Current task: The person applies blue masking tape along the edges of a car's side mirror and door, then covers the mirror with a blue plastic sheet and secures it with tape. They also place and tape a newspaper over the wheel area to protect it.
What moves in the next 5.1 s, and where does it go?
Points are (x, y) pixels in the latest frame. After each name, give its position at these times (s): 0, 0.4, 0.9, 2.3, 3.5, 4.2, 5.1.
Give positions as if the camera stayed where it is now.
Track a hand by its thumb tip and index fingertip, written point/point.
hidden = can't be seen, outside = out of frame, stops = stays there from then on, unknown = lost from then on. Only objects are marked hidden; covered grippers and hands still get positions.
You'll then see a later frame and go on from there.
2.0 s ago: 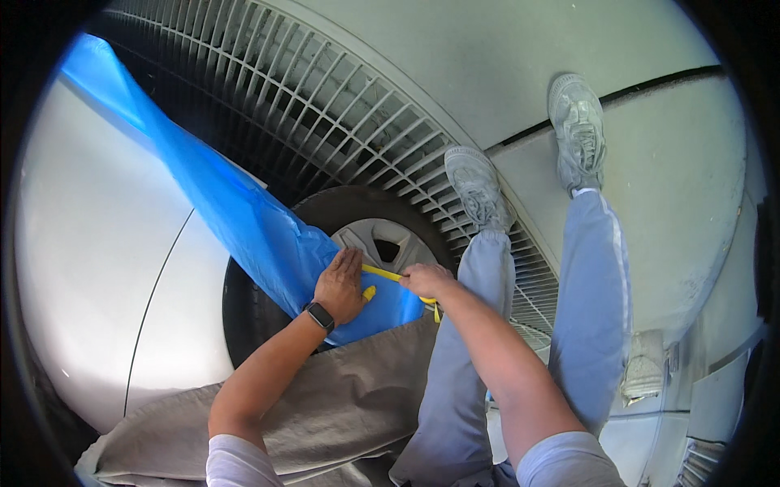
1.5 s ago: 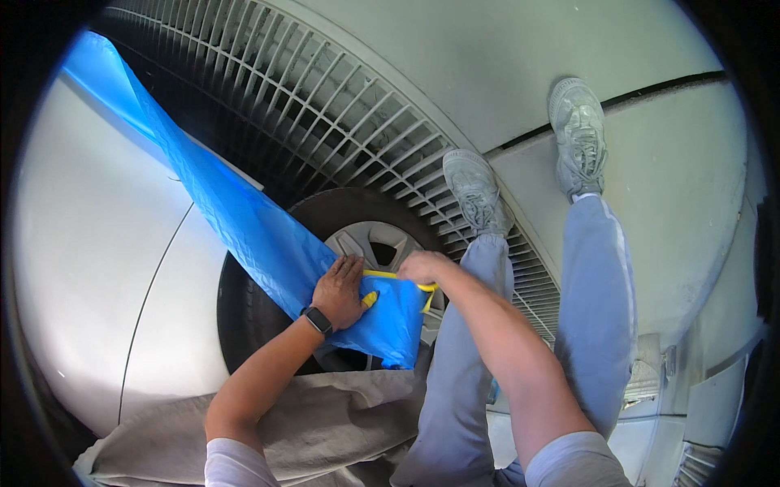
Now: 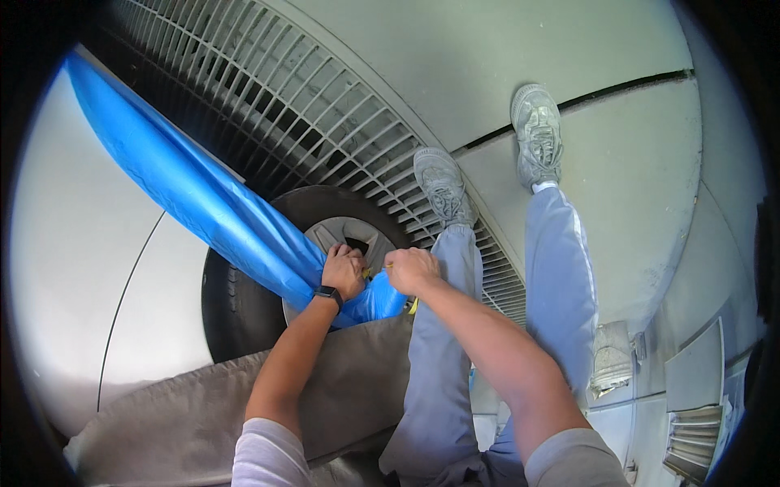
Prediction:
blue plastic sheet: (201, 201) (212, 195) (240, 207) (140, 71) (140, 71) (135, 66) (77, 95)
blue masking film roll: (390, 298) (510, 243) (531, 328) hidden hidden hidden hidden
yellow tape roll: hidden (567, 204) (583, 334) hidden hidden hidden hidden
left hand: (361, 268)/(362, 265) (361, 265)/(363, 255) (384, 298)/(383, 268) (395, 296)/(392, 297) (203, 12)/(217, 14) (215, 74)/(218, 84) (122, 176)/(131, 181)
right hand: (392, 269)/(390, 269) (551, 207)/(551, 202) (568, 316)/(573, 313) unknown

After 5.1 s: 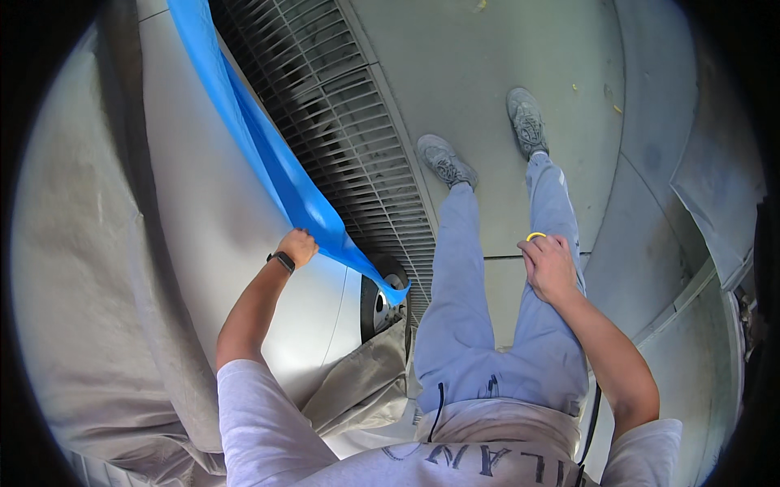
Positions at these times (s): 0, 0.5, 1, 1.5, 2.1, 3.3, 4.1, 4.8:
blue plastic sheet: (258, 152) (265, 143) (280, 155) (251, 157) (290, 216) (71, 302) (132, 289) hidden
yellow tape roll: (536, 239) (530, 245) (530, 238) (552, 204) hidden hidden hidden hidden
left hand: (308, 245)/(308, 247) (313, 198)/(314, 174) (340, 206)/(341, 209) (367, 238)/(368, 246) (384, 245)/(388, 243) (246, 301)/(232, 276) (275, 326)/(286, 320) (252, 388)/(198, 334)
right hand: (526, 254)/(523, 246) (521, 260)/(518, 252) (520, 252)/(519, 245) (540, 223)/(539, 211) (314, 141)/(341, 129) (341, 381)/(378, 360) unknown

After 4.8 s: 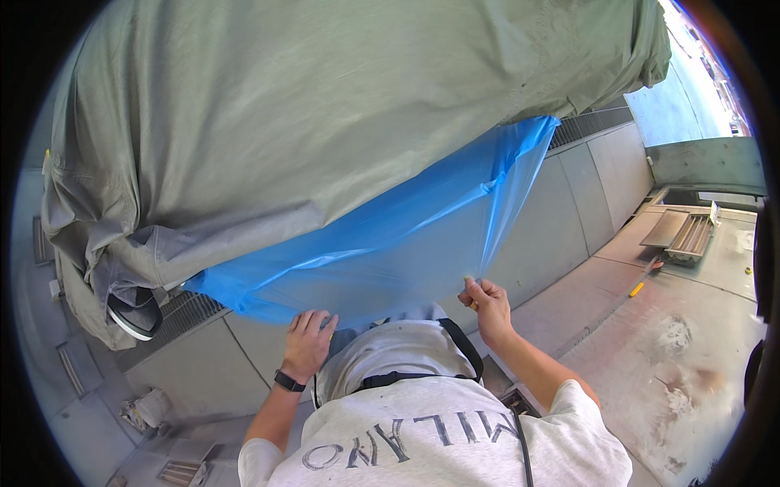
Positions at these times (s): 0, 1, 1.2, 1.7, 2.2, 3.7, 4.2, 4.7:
blue plastic sheet: (390, 250) (396, 239) (400, 236) (408, 239) (398, 257) (172, 365) (94, 226) hidden
left hand: (328, 335)/(335, 320) (320, 347)/(328, 335) (318, 343)/(324, 332) (327, 355)/(332, 343) (324, 370)/(327, 353) (105, 485)/(104, 483) unknown
right hand: (468, 281)/(467, 299) (527, 188)/(517, 194) (553, 205)/(539, 214) (559, 230)/(544, 242) (596, 262)/(582, 260) unknown

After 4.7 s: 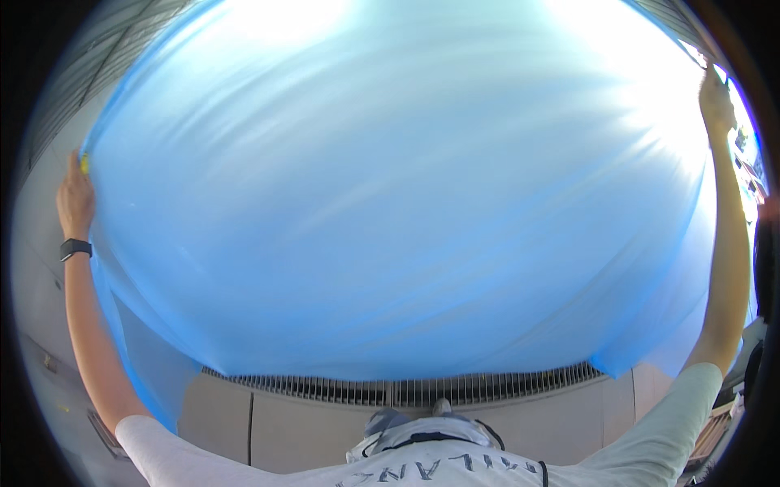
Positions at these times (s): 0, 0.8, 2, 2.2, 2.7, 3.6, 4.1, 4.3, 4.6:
blue plastic sheet: (396, 201) (413, 205) (444, 197) stops
yellow tape roll: hidden hidden (485, 158) (475, 183) (490, 113) (522, 167) (520, 162) (520, 170) hidden
yellow tape strip: hidden hidden hidden hidden (428, 68) (441, 112) (443, 101) (455, 110) (481, 136)
left hand: (79, 171)/(76, 149) (228, 176)/(229, 172) (379, 68)/(384, 57) (446, 133)/(462, 123) (362, 31)/(365, 37) (368, 59)/(368, 58) (409, 73)/(397, 60) (390, 64)/(381, 66) (467, 95)/(466, 64)
right hand: (689, 60)/(700, 61) (557, 58)/(574, 67) (498, 152)/(490, 158) (497, 176)/(493, 182) (494, 133)/(480, 111) (523, 193)/(497, 157) (522, 181)/(503, 153) (525, 179)/(515, 161) (518, 165)/(516, 164)

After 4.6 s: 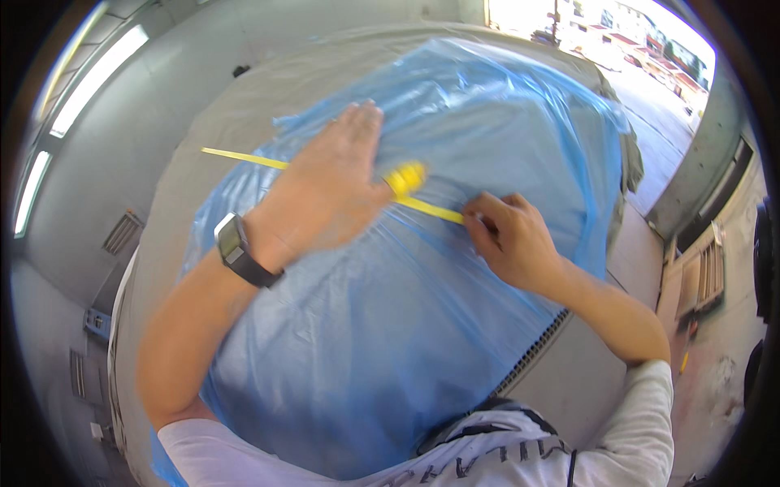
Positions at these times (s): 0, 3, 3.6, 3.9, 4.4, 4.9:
blue plastic sheet: (408, 262) (548, 142) (492, 164) (548, 145) stops
yellow tape roll: hidden hidden (619, 99) (604, 74) (592, 69) hidden
yellow tape strip: (408, 202) hidden hidden hidden (417, 173) (417, 173)
yellow tape strip: hidden hidden hidden hidden (521, 126) (523, 69)
right hand: (476, 221)/(472, 220) (630, 122)/(630, 129) (622, 111)/(620, 104) (612, 90)/(613, 86) (596, 74)/(588, 68) (532, 39)/(525, 39)

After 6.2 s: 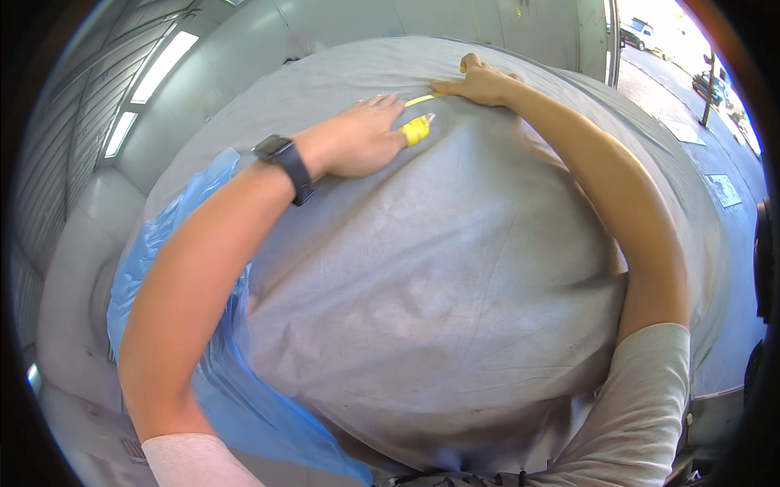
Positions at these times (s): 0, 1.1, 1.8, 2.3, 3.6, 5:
blue plastic sheet: (225, 341) (225, 341) (225, 341) (225, 341) (169, 353) (183, 325)
yellow tape roll: (466, 66) (523, 261) (225, 419) (180, 427) (147, 382) (144, 386)
yellow tape strip: (417, 100) (186, 339) (186, 339) hidden hidden hidden
left hand: (408, 129)/(395, 103) (374, 471)/(355, 448) (280, 481)/(276, 472) (210, 469)/(207, 466) (127, 299)/(130, 300) (107, 298)/(108, 294)
right hand: (431, 89)/(466, 65) (506, 309)/(529, 239) (227, 422)/(224, 419) (183, 432)/(182, 434) (146, 379)/(147, 375) (143, 375)/(143, 380)

